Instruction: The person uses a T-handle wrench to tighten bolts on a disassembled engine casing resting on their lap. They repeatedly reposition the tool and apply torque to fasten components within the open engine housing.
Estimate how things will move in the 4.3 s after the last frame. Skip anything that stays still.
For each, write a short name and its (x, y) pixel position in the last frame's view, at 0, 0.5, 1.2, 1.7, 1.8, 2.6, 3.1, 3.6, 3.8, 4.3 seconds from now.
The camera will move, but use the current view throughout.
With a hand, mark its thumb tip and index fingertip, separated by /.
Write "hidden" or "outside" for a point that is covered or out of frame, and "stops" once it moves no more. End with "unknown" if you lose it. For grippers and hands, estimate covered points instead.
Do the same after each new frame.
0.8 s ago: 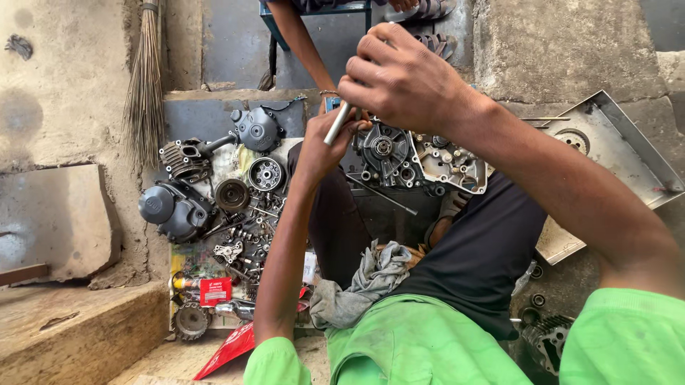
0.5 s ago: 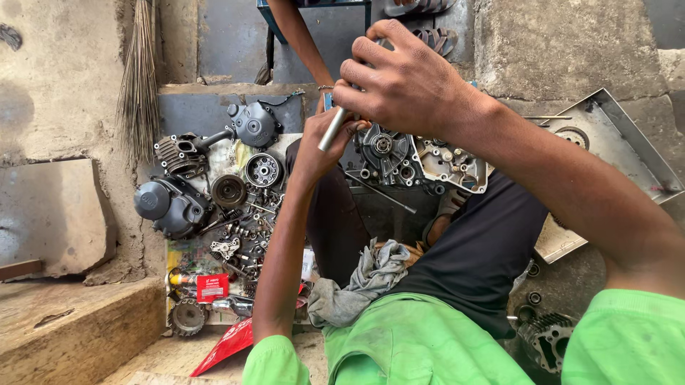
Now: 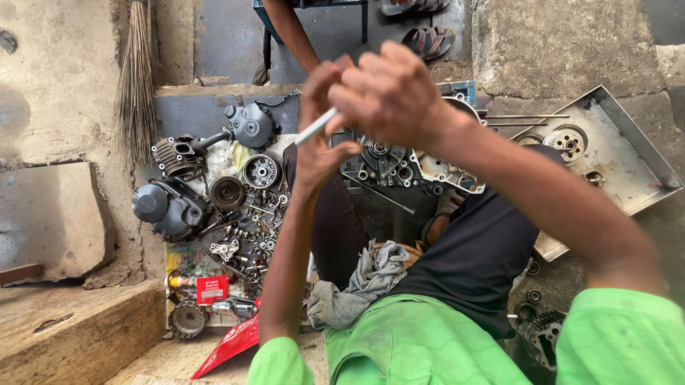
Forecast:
steel T-handle wrench: (334, 115) (337, 131) (253, 102) (111, 188) (181, 195) hidden hidden hidden hidden hidden
steel T-handle socket wrench: (371, 189) (371, 189) (371, 189) (355, 177) (360, 184) (484, 172) (547, 99) (520, 62) (540, 56) (548, 35)
left hand: (364, 129)/(364, 107) (344, 115)/(384, 97) (282, 116)/(291, 112) (124, 167)/(136, 177) (187, 187)/(177, 182) (288, 233)/(280, 230) (258, 140)/(235, 122) (519, 105)/(551, 21) (548, 75)/(542, 13) (523, 16)/(499, 31)
right hand: (326, 119)/(353, 97) (346, 114)/(355, 110) (376, 192)/(383, 183) (390, 199)/(391, 187) (382, 197)/(383, 196) (434, 184)/(428, 180) (488, 108)/(482, 108) (475, 107)/(466, 102) (471, 113)/(470, 109) (504, 82)/(509, 57)

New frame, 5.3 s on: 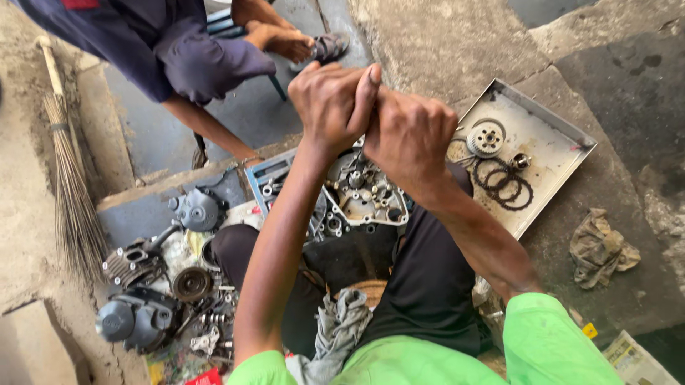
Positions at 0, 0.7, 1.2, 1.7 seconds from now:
steel T-handle socket wrench: (372, 107) (364, 126) (372, 127) (355, 123)
left hand: (375, 68)/(368, 89) (382, 145)/(382, 129) (382, 143)/(386, 127) (364, 123)/(378, 92)
right hand: (370, 98)/(379, 109) (374, 117)/(363, 110) (380, 109)/(373, 107) (356, 110)/(364, 98)

